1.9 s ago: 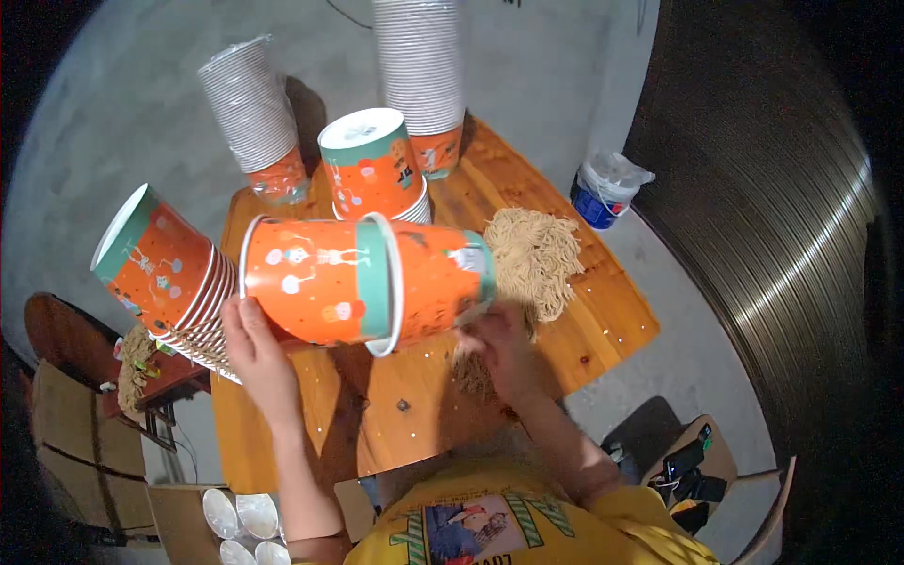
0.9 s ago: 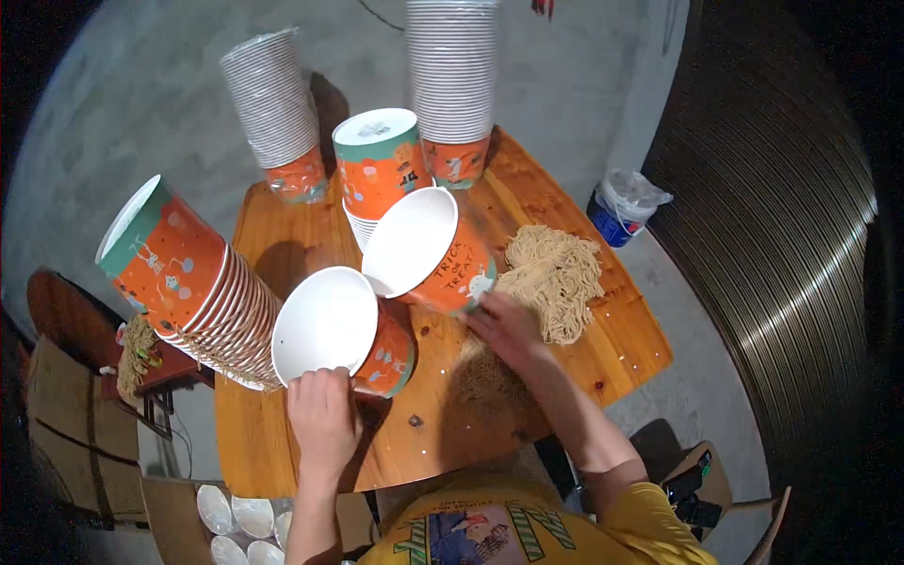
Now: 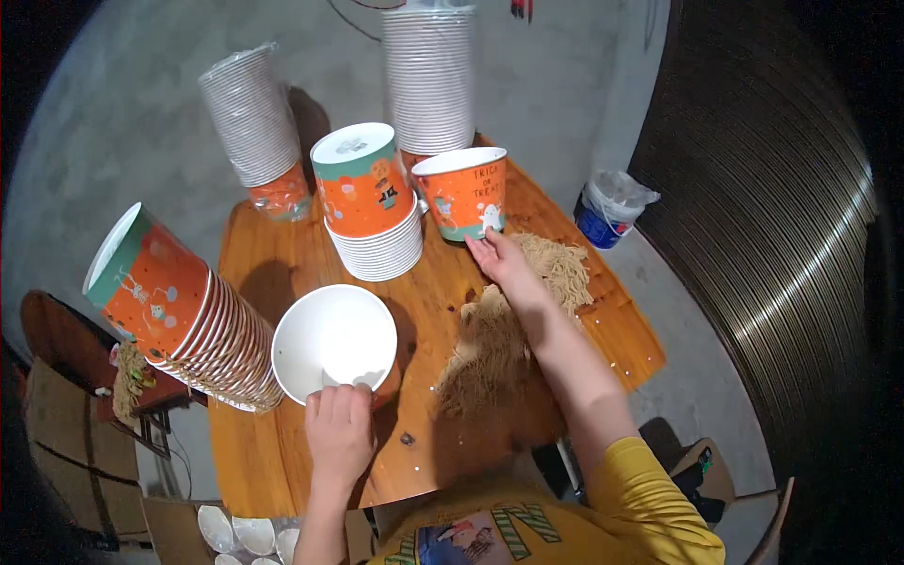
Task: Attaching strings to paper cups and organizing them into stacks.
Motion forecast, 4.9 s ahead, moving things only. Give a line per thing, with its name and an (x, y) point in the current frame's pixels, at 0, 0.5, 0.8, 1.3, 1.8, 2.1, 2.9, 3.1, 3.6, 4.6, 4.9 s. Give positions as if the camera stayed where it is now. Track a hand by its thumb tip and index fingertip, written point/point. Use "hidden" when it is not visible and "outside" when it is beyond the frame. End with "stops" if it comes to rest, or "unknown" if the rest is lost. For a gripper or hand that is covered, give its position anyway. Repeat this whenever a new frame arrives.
orange Halloween paper cup: (338, 349) (355, 330) (358, 329) (362, 329) (362, 330) (362, 335) (362, 335) (362, 335) (362, 335) (372, 344) (356, 356)
orange Halloween paper cup: (463, 194) (459, 201) (462, 216) stops
piece of tan twine: hidden hidden hidden hidden (466, 331) (459, 324) (446, 376) (422, 409) (423, 411) (453, 390) (396, 372)
left hand: (361, 411)/(362, 391) (380, 394)/(381, 376) (378, 389)/(381, 373) (379, 400)/(381, 373) (392, 388)/(388, 362) (403, 385)/(398, 357) (401, 416)/(408, 415) (400, 416)/(404, 413) (411, 416)/(408, 412) (362, 365)/(363, 349) (330, 377)/(332, 356)
right hand: (486, 228)/(481, 223) (473, 245)/(467, 243) (476, 260)/(467, 261) (481, 321)/(484, 315) (476, 309)/(480, 305) (467, 304)/(471, 306) (487, 347)/(485, 333) (435, 405)/(424, 377) (429, 420)/(431, 414) (452, 367)/(457, 366) (401, 377)/(404, 371)

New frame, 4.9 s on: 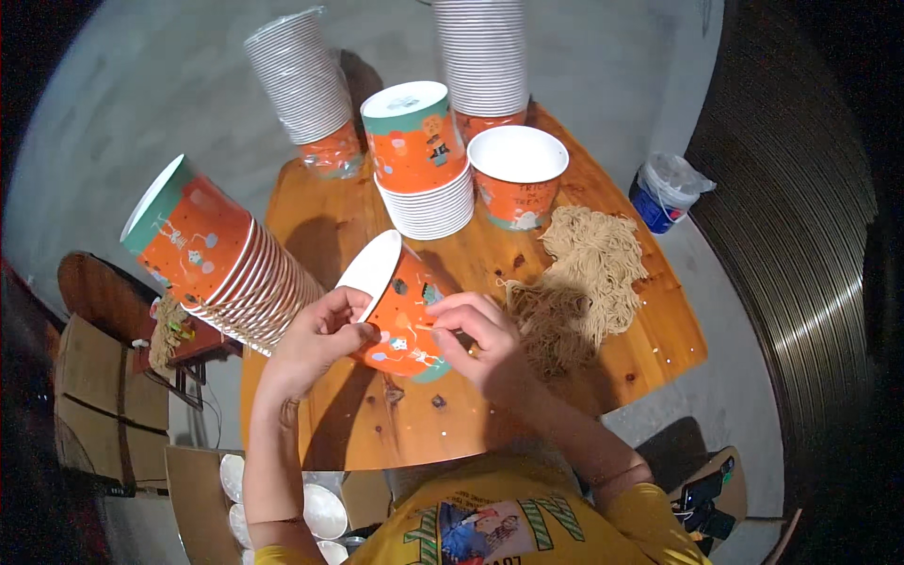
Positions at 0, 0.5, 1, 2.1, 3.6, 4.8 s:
left hand: (368, 329)/(372, 307) (391, 345)/(400, 315) (404, 354)/(410, 320) (417, 365)/(428, 318) (416, 336)/(410, 334) (412, 342)/(409, 336)
right hand: (441, 335)/(445, 328) (439, 343)/(443, 339) (453, 341)/(455, 339) (453, 340)/(461, 336) (434, 332)/(432, 347) (431, 342)/(431, 346)

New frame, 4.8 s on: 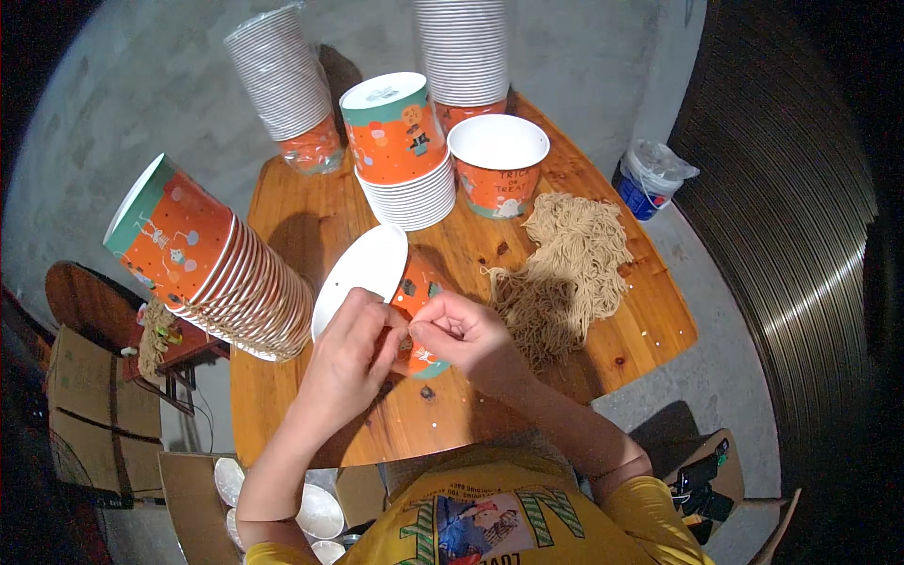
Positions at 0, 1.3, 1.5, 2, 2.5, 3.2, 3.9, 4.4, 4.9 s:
orange Halloween paper cup: (386, 298) (384, 303) (384, 305) (385, 306) (384, 304) (374, 318) (380, 324) (377, 323) (386, 314)
piece of tan twine: (408, 329) (413, 316) (414, 314) (415, 313) (414, 322) (435, 336) (443, 330) (432, 295) (443, 317)
left hand: (397, 332)/(393, 326) (401, 336)/(397, 303) (402, 335)/(400, 303) (406, 342)/(401, 307) (403, 330)/(406, 306) (429, 325)/(423, 334) (430, 328)/(422, 331) (424, 307)/(425, 296) (433, 315)/(440, 309)
right hand: (416, 332)/(417, 336) (426, 317)/(429, 312) (427, 320)/(429, 315) (421, 321)/(429, 314) (423, 320)/(432, 316) (440, 338)/(445, 333) (449, 332)/(451, 328) (432, 316)/(436, 314) (445, 309)/(441, 303)

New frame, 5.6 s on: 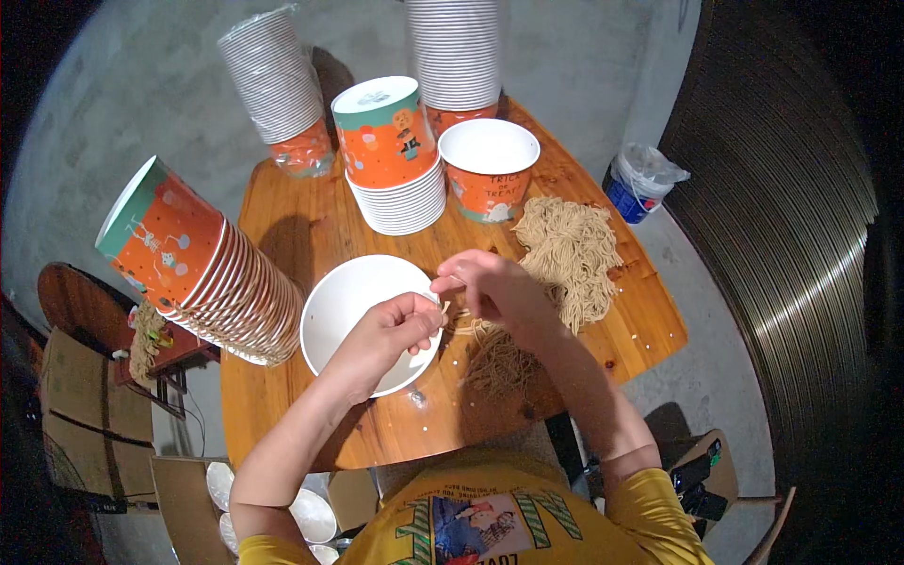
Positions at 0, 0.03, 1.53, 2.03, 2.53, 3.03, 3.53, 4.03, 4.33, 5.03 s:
left hand: (441, 316)/(441, 324) (441, 315)/(441, 323) (433, 314)/(437, 292) (431, 319)/(430, 303) (431, 313)/(422, 311) (436, 312)/(426, 302) (433, 311)/(423, 298) (437, 314)/(425, 299) stops
right hand: (461, 267)/(446, 270) (461, 273)/(448, 273) (450, 313)/(461, 308) (449, 311)/(457, 311) (446, 309)/(454, 304) (449, 311)/(456, 306) (451, 311)/(458, 303) (458, 313)/(463, 305) (458, 310)/(465, 306) (454, 307)/(458, 303)

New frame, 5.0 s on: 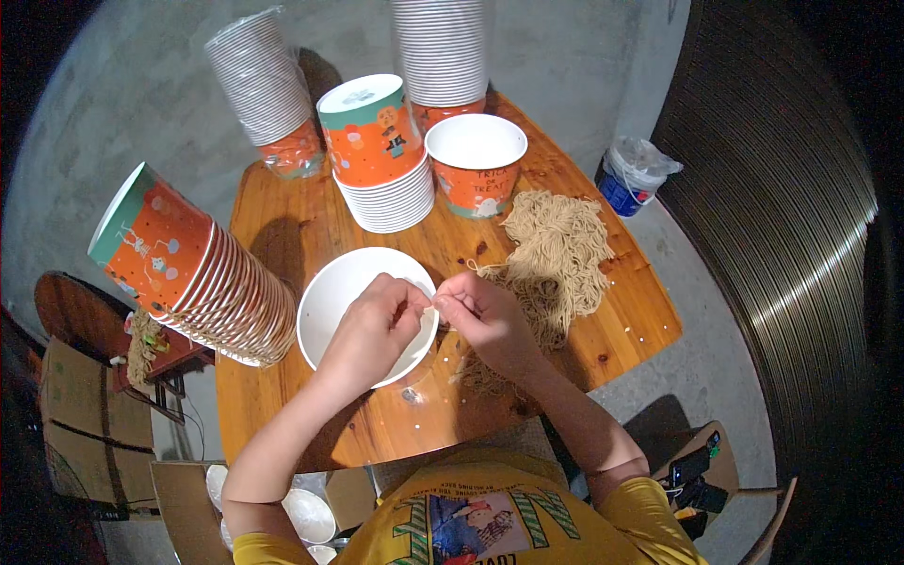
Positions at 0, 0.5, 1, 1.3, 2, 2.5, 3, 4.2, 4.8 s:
piece of tan twine: (432, 307) (435, 300) (448, 306) (450, 300) (429, 328) (446, 307) (448, 308) (447, 308) (445, 316)
left hand: (414, 310)/(414, 302) (426, 303)/(431, 302) (440, 306)/(438, 314) (439, 301)/(440, 309) (430, 302)/(437, 305) (426, 310)/(435, 304) (434, 317)/(434, 295) (438, 321)/(430, 310) (431, 317)/(423, 312)
right hand: (441, 304)/(445, 300) (447, 309)/(448, 302) (456, 277)/(449, 279) (459, 309)/(467, 303) (448, 331)/(444, 326) (464, 314)/(456, 299) (451, 313)/(459, 313) (451, 313)/(455, 311) (448, 320)/(453, 314)

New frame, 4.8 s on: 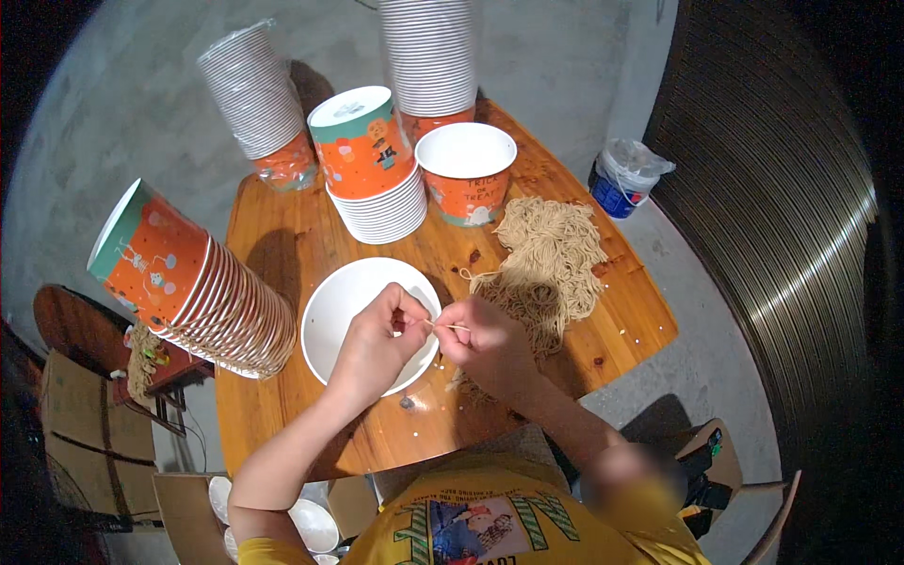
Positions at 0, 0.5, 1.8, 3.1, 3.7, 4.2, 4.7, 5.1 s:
left hand: (426, 326)/(417, 321) (429, 326)/(421, 316) (434, 327)/(421, 289) (433, 326)/(426, 296) (431, 325)/(425, 292) (433, 328)/(427, 291) (438, 330)/(441, 318) (441, 333)/(438, 324)

